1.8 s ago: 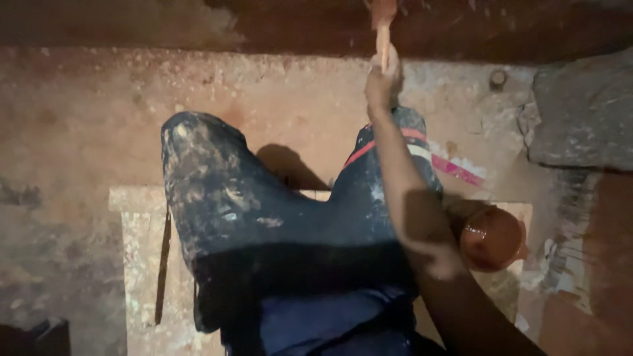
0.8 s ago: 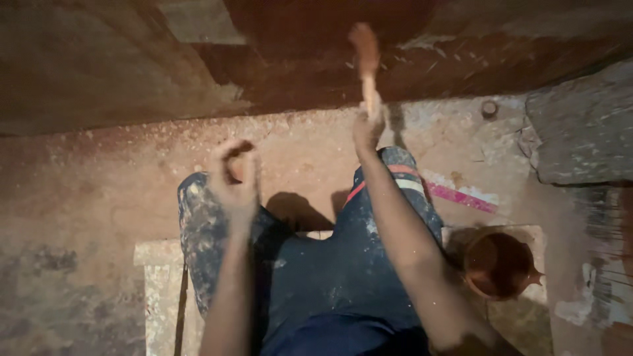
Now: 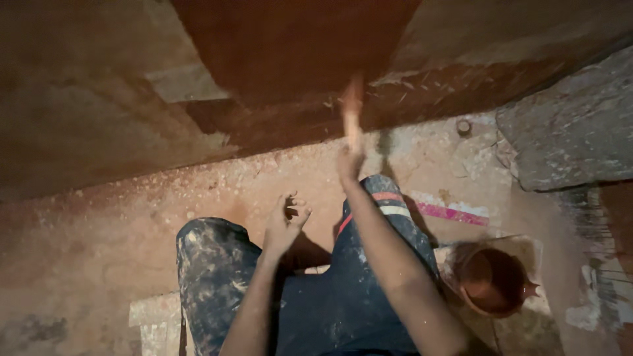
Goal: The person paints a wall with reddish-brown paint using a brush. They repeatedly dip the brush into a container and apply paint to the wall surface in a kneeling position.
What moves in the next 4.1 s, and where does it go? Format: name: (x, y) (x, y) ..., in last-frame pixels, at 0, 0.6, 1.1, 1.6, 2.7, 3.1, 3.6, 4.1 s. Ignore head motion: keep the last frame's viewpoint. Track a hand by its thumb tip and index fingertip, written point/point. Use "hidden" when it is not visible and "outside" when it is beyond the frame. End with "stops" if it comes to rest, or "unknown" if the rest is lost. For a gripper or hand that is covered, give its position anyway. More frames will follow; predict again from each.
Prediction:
wide paintbrush with wooden handle: (352, 112) (308, 107) (297, 98) (377, 105) (285, 125) (387, 117) (286, 128) (342, 115)
right hand: (345, 144)/(355, 128) (315, 139)/(325, 120) (302, 138)/(310, 117) (360, 139)/(370, 123) (316, 157)/(311, 137) (364, 141)/(379, 130) (312, 154)/(312, 136) (340, 142)/(350, 128)

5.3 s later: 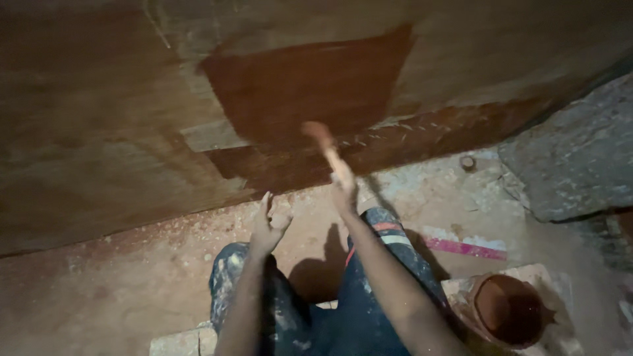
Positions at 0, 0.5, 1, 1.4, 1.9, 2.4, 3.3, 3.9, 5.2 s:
wide paintbrush with wooden handle: (328, 150) (321, 159) (398, 156) (291, 173) (353, 152) (389, 140) (393, 101) (302, 117) (293, 143)
left hand: (291, 217)/(268, 192) (283, 218)/(261, 198) (270, 222)/(250, 203) (287, 224)/(268, 202) (296, 223)/(278, 204) (275, 226)/(258, 211) (281, 224)/(265, 208) (283, 225)/(267, 208) (291, 230)/(275, 210)
right hand: (337, 176)/(342, 163) (331, 184)/(335, 169) (382, 178)/(395, 167) (323, 195)/(319, 177) (353, 178)/(362, 165) (382, 172)/(393, 161) (385, 145)/(391, 141) (333, 156)/(331, 155) (319, 174)/(322, 158)

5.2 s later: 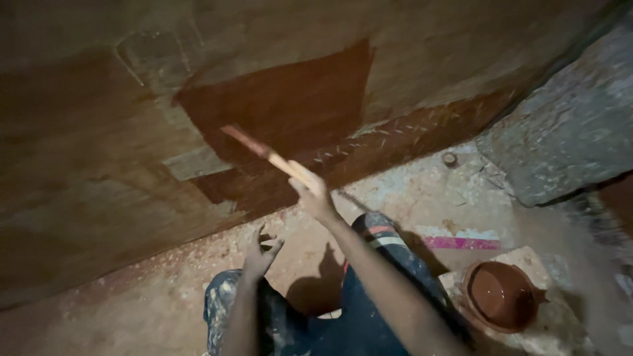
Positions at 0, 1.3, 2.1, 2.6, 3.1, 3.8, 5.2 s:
wide paintbrush with wooden handle: (266, 154) (362, 151) (264, 186) (242, 117) (272, 185) (272, 164) (283, 96)
left hand: (280, 242)/(261, 225) (276, 240)/(256, 225) (269, 236)/(251, 221) (266, 230)/(246, 215) (264, 231)/(244, 216) (266, 231)/(247, 218) (286, 229)/(263, 211)
right hand: (296, 181)/(297, 165) (350, 168)/(357, 162) (290, 204)/(289, 204) (254, 156)/(257, 151) (275, 199)/(279, 202) (279, 185)/(280, 188) (297, 137)/(299, 146)

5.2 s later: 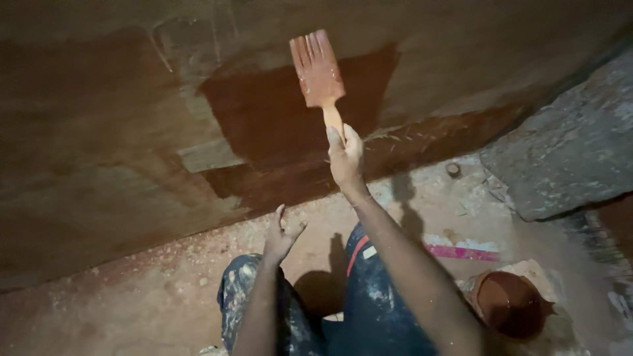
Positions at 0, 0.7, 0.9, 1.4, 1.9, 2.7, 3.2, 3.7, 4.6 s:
wide paintbrush with wooden handle: (322, 89) (336, 92) (349, 92) (368, 114) (353, 172) (360, 168) (359, 98) (338, 96) (248, 100)
left hand: (305, 223)/(282, 203) (312, 220)/(297, 207) (297, 224)/(281, 211) (294, 227)/(278, 212) (294, 226)/(278, 212) (293, 225)/(277, 212) (294, 227)/(279, 215) (299, 224)/(284, 212) (270, 216)/(261, 211)
right hand: (332, 132)/(331, 141) (342, 134)/(342, 136) (353, 132)/(351, 142) (370, 140)/(367, 151) (363, 173)/(361, 178) (365, 171)/(372, 179) (364, 139)/(359, 143) (343, 133)/(340, 142) (260, 143)/(260, 148)

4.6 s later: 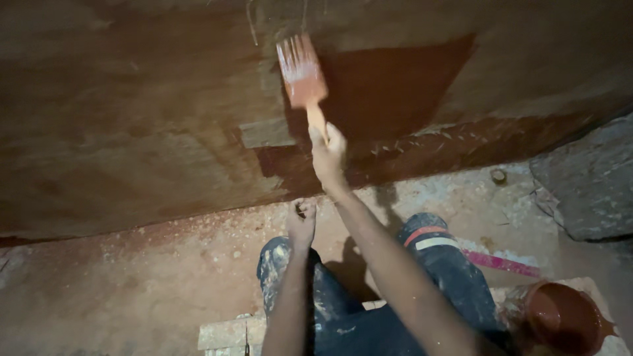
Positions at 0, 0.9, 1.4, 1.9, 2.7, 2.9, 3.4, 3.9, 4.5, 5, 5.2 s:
wide paintbrush with wooden handle: (308, 91) (348, 164) (367, 149) (377, 147) (387, 140) (412, 141) (427, 140) (412, 127) (431, 129) (368, 143) (454, 151)
left hand: (312, 207)/(303, 202) (324, 218)/(315, 208) (326, 225)/(316, 214) (331, 227)/(319, 215) (331, 230)/(318, 218) (333, 228)/(320, 216) (333, 226)/(314, 205) (321, 218)/(309, 185) (321, 213)/(299, 181) stops
right hand: (315, 134)/(313, 138) (358, 186)/(358, 168) (370, 175)/(376, 161) (377, 173)/(385, 159) (387, 171)/(395, 160) (398, 166)/(412, 155) (403, 163)/(416, 153) (401, 162)/(412, 151) (416, 166)/(430, 149) (375, 177)/(383, 159) (430, 171)/(445, 163)

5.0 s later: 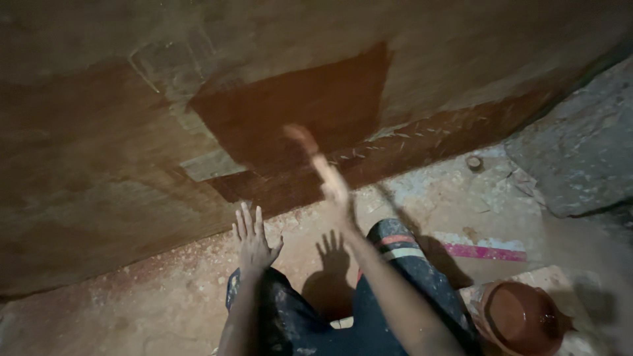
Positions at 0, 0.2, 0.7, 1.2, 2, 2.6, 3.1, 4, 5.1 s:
wide paintbrush with wooden handle: (315, 155) (405, 150) (329, 158) (302, 170) (297, 170) (383, 148) (294, 174) (290, 184) (328, 153)
right hand: (328, 188)/(334, 169) (384, 173)/(398, 163) (334, 185)/(340, 170) (314, 197)/(316, 178) (309, 198)/(313, 178) (372, 169)/(380, 158) (313, 193)/(314, 178) (310, 199)/(307, 187) (335, 179)/(337, 168)

